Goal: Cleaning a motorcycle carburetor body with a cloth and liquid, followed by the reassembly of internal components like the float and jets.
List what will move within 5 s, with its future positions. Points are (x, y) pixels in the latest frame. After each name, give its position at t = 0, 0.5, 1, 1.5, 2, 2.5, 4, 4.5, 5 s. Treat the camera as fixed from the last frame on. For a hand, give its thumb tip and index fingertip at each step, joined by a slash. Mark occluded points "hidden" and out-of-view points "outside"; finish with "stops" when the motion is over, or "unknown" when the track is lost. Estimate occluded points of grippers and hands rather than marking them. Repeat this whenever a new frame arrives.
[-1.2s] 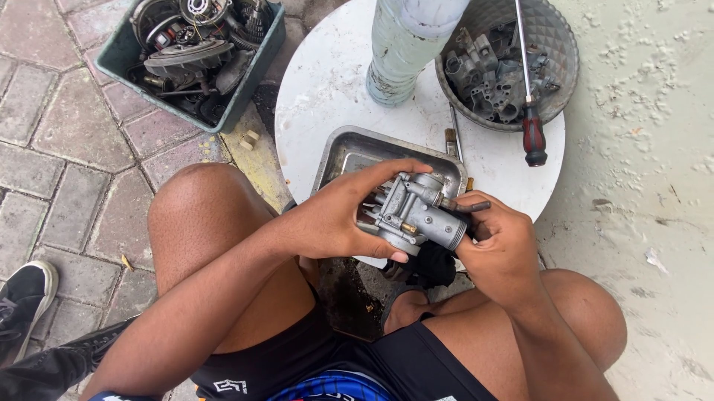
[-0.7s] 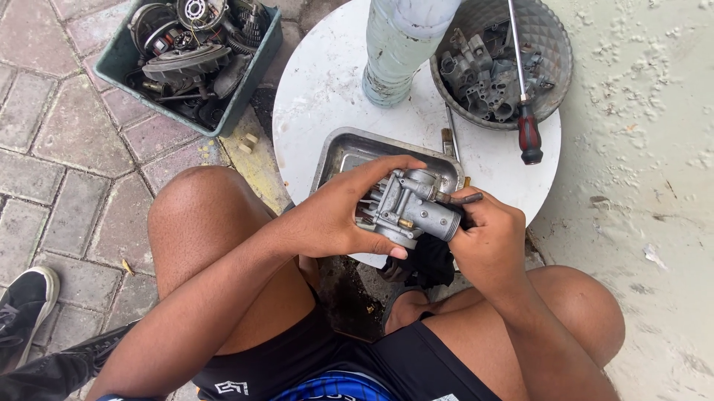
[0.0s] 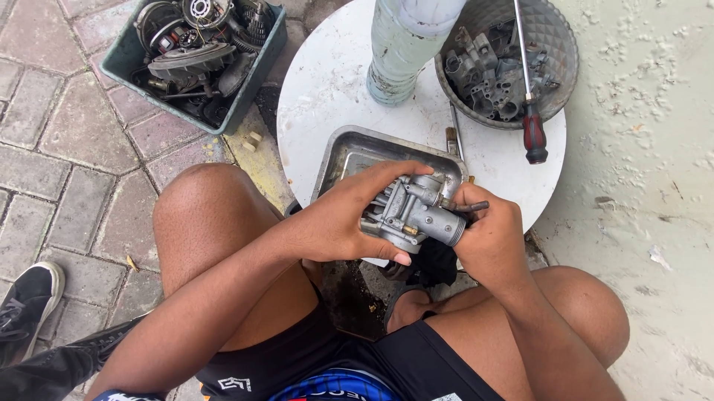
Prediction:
silver carburetor body: (414, 213) (412, 213) (407, 205) (411, 217) (409, 215) (404, 199) (417, 191) (410, 209) (407, 217)
black cloth: (434, 264) (432, 265) (428, 261) (431, 266) (429, 266) (443, 243) (417, 253) (441, 252) (437, 254)
left hand: (408, 263)/(429, 163) (405, 263)/(426, 162) (400, 254)/(422, 160) (405, 268)/(427, 174) (398, 259)/(415, 172) (403, 202)/(398, 174) (412, 191)/(399, 175) (399, 247)/(398, 174) (384, 250)/(402, 176)
right hand: (424, 215)/(455, 224) (419, 220)/(442, 227) (444, 218)/(419, 208) (423, 220)/(451, 233) (435, 221)/(419, 213) (481, 198)/(461, 203) (426, 212)/(427, 228) (443, 218)/(447, 208) (429, 234)/(445, 205)

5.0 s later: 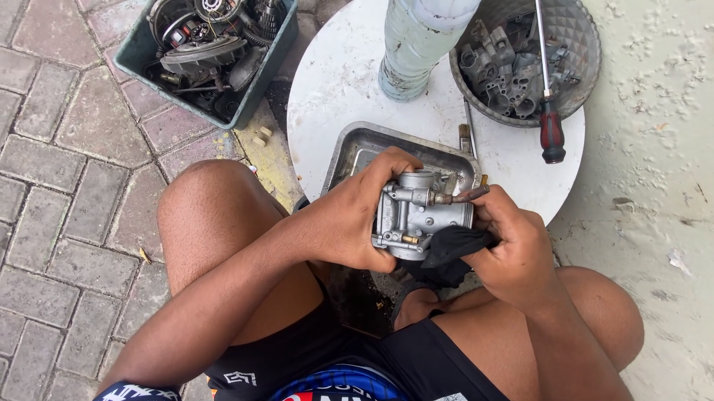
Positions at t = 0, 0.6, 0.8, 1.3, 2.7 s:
silver carburetor body: (417, 216) (404, 196) (409, 184) stops
black cloth: (447, 254) (448, 255) (444, 246) (426, 248) (425, 245)
left hand: (393, 249)/(413, 175) (380, 222)/(411, 171) (390, 193)/(405, 163) (425, 208)/(406, 175) (407, 185)/(401, 165)
right hand: (440, 234)/(456, 204) (462, 242)/(478, 208) (463, 214)/(477, 194) (430, 219)/(461, 171) (432, 216)/(449, 183)

